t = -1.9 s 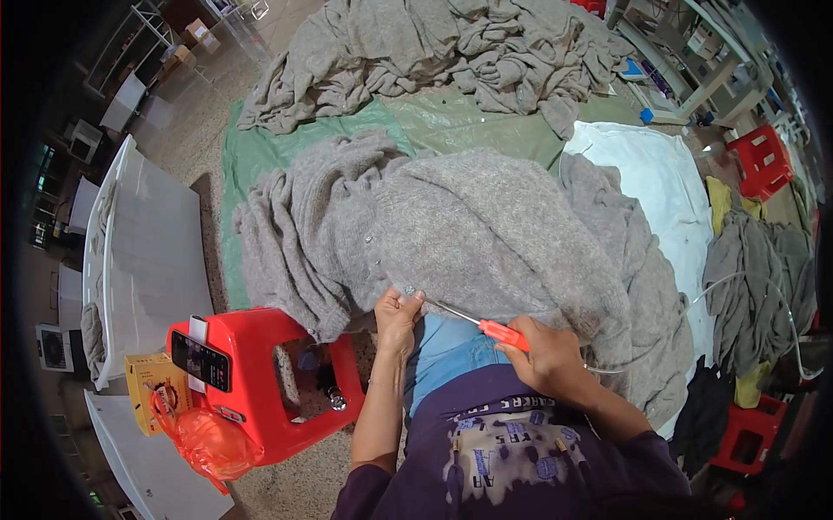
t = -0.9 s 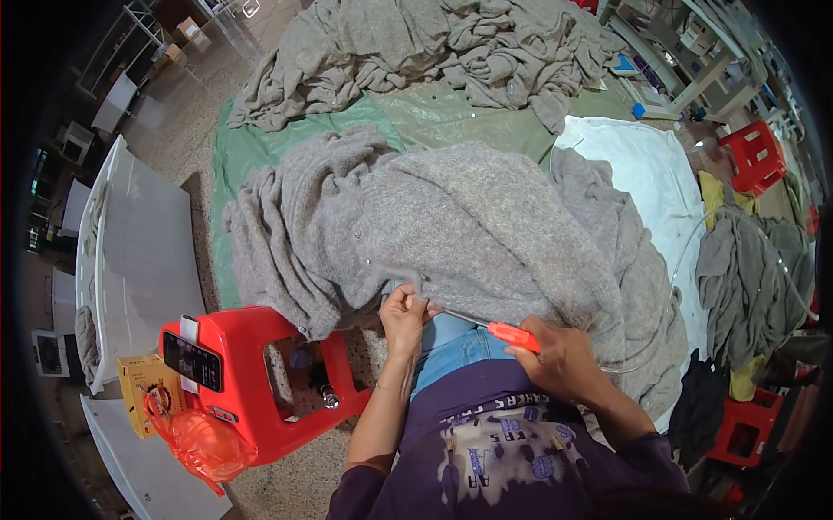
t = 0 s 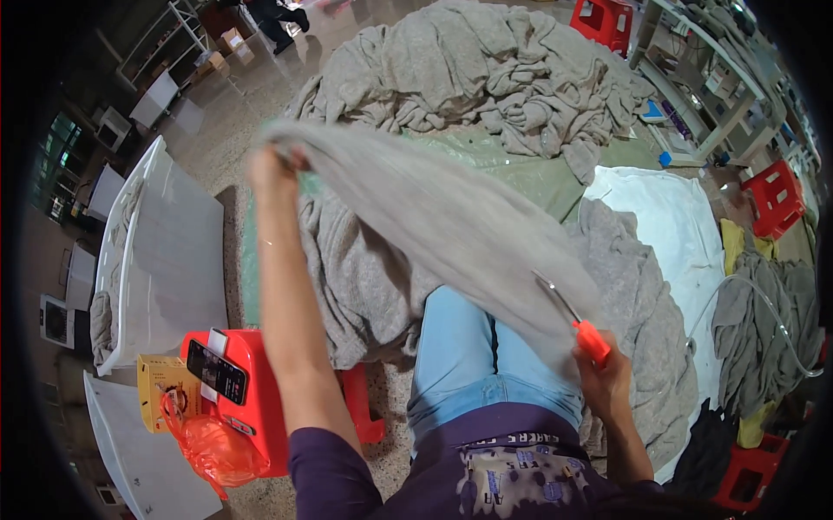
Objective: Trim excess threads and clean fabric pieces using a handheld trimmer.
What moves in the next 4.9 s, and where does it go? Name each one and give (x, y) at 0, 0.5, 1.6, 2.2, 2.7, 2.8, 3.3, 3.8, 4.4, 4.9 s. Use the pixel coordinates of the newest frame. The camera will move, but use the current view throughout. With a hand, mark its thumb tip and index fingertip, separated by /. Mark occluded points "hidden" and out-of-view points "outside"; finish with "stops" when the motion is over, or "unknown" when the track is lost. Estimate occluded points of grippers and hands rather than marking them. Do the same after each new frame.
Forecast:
red-handled trimmer tool with metal tip and hose: (584, 331) (582, 320) (728, 341) (640, 360) (601, 308) (554, 219) (602, 315) (586, 347) (596, 339) (583, 332)
gray knit sweater: (449, 227) (362, 249) (378, 264) stops
gray knit sweater: (638, 318) (638, 318) (671, 335) (647, 328) (496, 279) (481, 294) (517, 312) (532, 322) stops
left hand: (271, 138)/(277, 138) (293, 299)/(276, 292) (559, 345)/(558, 343) (624, 292)/(623, 316) (239, 193)/(268, 165) (265, 172)/(290, 166) (414, 282)/(389, 269) (511, 320)/(476, 273) (501, 335)/(495, 326) (548, 341)/(528, 342)
right hand: (580, 351)/(586, 339) (577, 340)/(584, 325) (708, 354)/(720, 338) (637, 390)/(639, 359) (613, 340)/(612, 304) (577, 263)/(578, 223) (601, 334)/(611, 305) (607, 367)/(620, 359) (607, 362)/(621, 347) (603, 358)/(615, 341)

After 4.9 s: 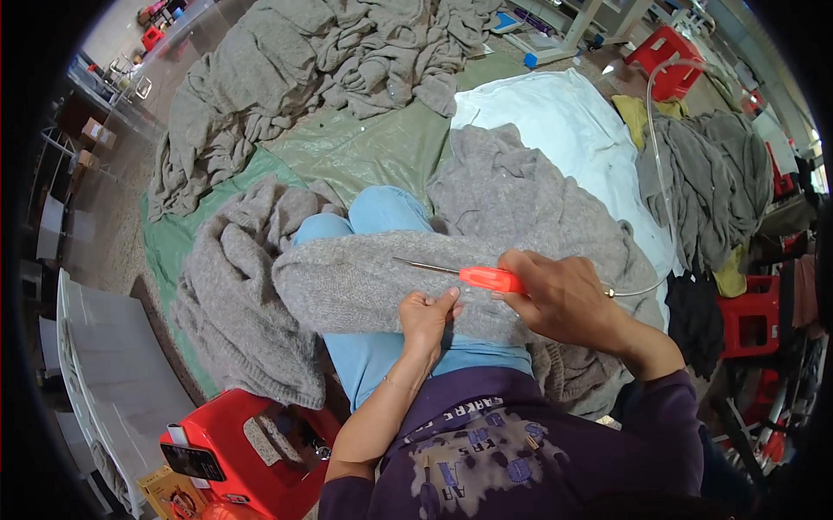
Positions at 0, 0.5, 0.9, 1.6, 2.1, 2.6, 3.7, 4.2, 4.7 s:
red-handled trimmer tool with metal tip and hose: (474, 276) (546, 291) (528, 281) (576, 245) (578, 225) (567, 227) (597, 296) (448, 184) (419, 259)
gray knit sweater: (416, 283) (431, 281) (426, 278) (439, 283) (449, 287) (419, 276) (390, 271) (369, 282) (375, 273)
left hand: (456, 291)/(435, 302) (440, 289)/(423, 304) (376, 287)/(375, 284) (445, 292)/(428, 268) (531, 296)/(526, 276) (219, 255)/(221, 242) (344, 273)/(344, 265) (217, 235)/(221, 231) (302, 260)/(293, 270)
right hand: (510, 294)/(515, 271) (584, 309)/(595, 293) (553, 303)/(564, 282) (588, 279)/(585, 244) (576, 269)/(585, 218) (561, 279)/(571, 221) (594, 323)/(577, 296) (465, 235)/(445, 183) (436, 280)/(433, 251)

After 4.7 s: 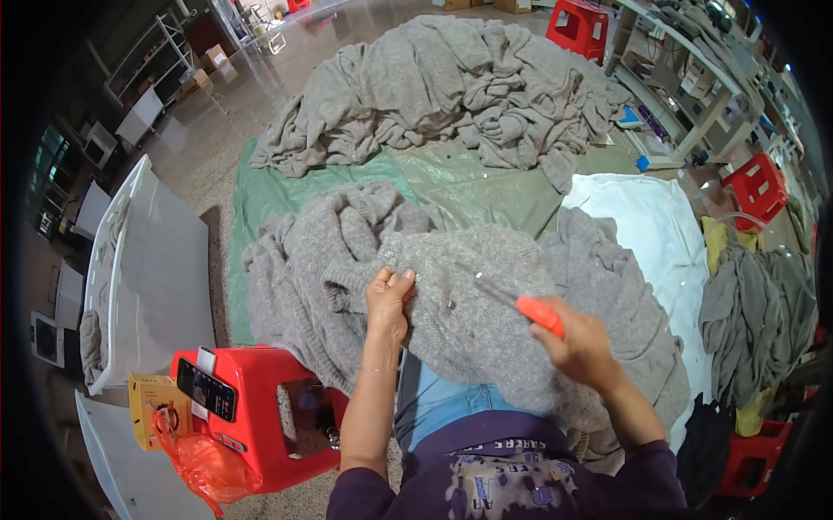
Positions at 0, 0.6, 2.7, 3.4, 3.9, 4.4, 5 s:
red-handled trimmer tool with metal tip and hose: (527, 307) (507, 326) (616, 279) (591, 290) (653, 297) (594, 357) (762, 303)
gray knit sweater: (469, 305) (463, 304) (431, 195) (320, 296) (333, 273) stops
gray knit sweater: (618, 305) (618, 305) (618, 305) (618, 305) (618, 305) (618, 305) (669, 345)
left hand: (414, 268)/(401, 273) (371, 263)/(370, 270) (226, 37)/(231, 32) (357, 402)/(351, 395) (328, 299)/(291, 275) (350, 318)/(319, 299) (545, 343)/(546, 320)
right hand: (535, 328)/(540, 304) (521, 348)/(532, 333) (604, 294)/(608, 272) (582, 302)/(586, 300) (640, 314)/(655, 297) (588, 382)/(608, 357) (738, 321)/(758, 299)

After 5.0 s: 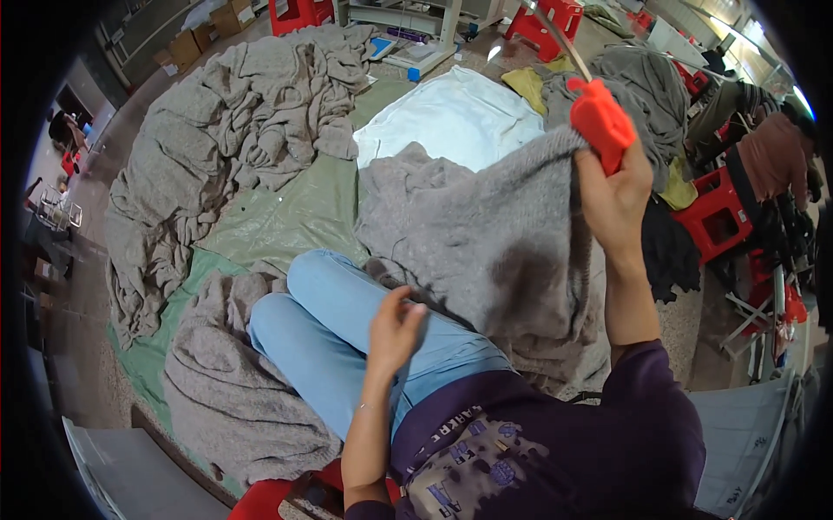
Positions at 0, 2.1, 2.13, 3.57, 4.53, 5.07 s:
red-handled trimmer tool with metal tip and hose: (595, 110) (384, 278) (387, 271) (362, 390) (367, 405) (335, 396)
gray knit sweater: (508, 240) (346, 310) (346, 310) (363, 310) (351, 314) (345, 318)
left hand: (415, 309)/(401, 288) (334, 348)/(296, 338) (328, 348)/(290, 339) (293, 406)/(293, 400) (300, 407)/(298, 397) (289, 412)/(270, 404)
right hand: (579, 149)/(586, 110) (400, 319)/(376, 273) (403, 311)/(379, 265) (388, 393)/(367, 378) (389, 411)/(387, 394) (358, 398)/(350, 384)

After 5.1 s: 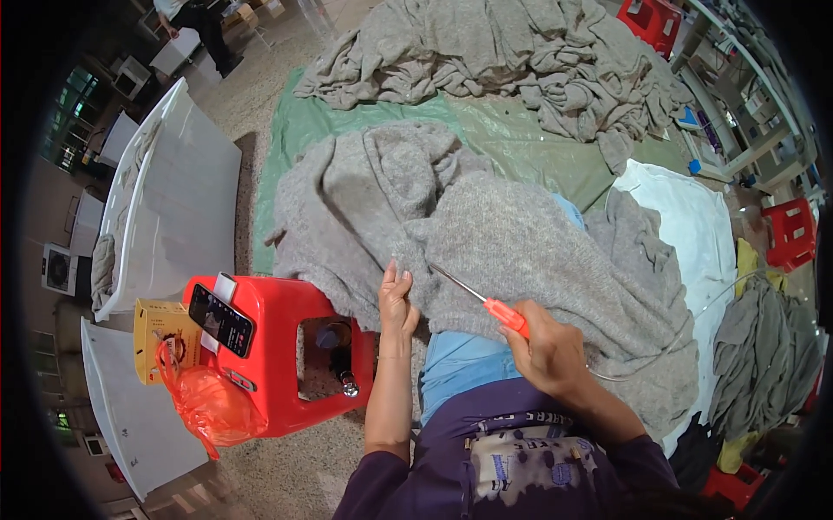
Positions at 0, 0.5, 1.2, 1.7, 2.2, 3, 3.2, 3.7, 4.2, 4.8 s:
red-handled trimmer tool with metal tip and hose: (496, 309) (499, 341) (499, 353) (619, 298) (628, 308) (569, 317) (622, 339) (646, 369) (626, 292) (635, 293)
gray knit sweater: (527, 266) (526, 272) (520, 275) (520, 274) (509, 253) (484, 243) (503, 251) (558, 281) (553, 291) (514, 269)
left hand: (410, 273)/(400, 251) (403, 271)/(404, 262) (421, 311)/(422, 310) (517, 339)/(528, 323) (263, 149)/(267, 147) (381, 247)/(384, 234) (380, 253)/(386, 245) (398, 283)/(400, 240) (500, 218)/(503, 191) (419, 183)/(415, 186)
right hand: (509, 329)/(519, 315) (516, 361)/(530, 350) (515, 370)/(530, 361) (610, 321)/(625, 293) (596, 352)/(636, 300) (572, 342)/(581, 309) (606, 365)/(609, 339) (649, 395)/(658, 361) (613, 319)/(623, 299) (624, 315)/(630, 310)

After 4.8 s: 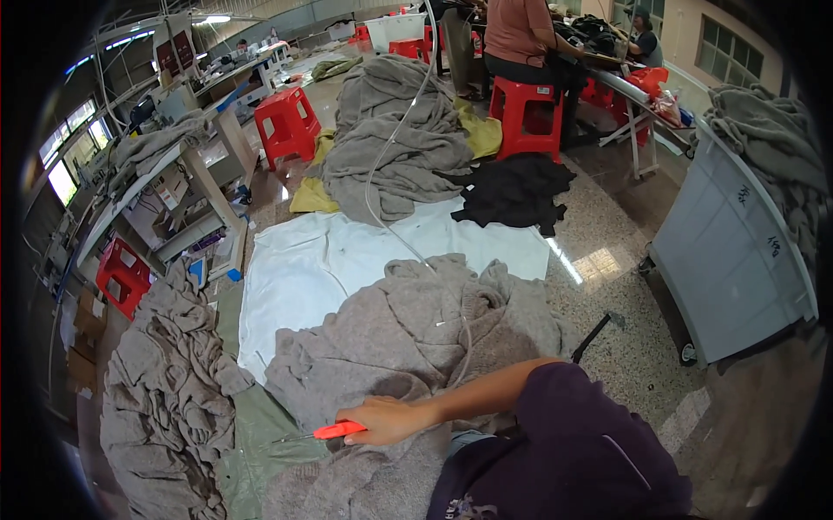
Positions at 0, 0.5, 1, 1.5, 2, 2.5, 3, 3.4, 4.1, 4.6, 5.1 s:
red-handled trimmer tool with metal tip and hose: (329, 432) (357, 508) hidden hidden hidden hidden (361, 519) (368, 513) (382, 503) (360, 479) (350, 486)
gray knit sweater: (364, 478) (329, 486) (339, 479) (336, 477) (340, 476) (331, 478) (330, 476) (331, 477) (346, 502) (344, 491) (367, 451)
left hand: outside outside outside outside outside outside (291, 518)/(283, 516) (291, 485)/(279, 479) outside outside (344, 495)/(341, 498)
right hand: (351, 441)/(347, 426) (370, 510)/(350, 497) outside outside outside outside/(370, 518) outside/(366, 518) outside (399, 497)/(387, 489) (372, 485)/(357, 472) (362, 494)/(335, 479)

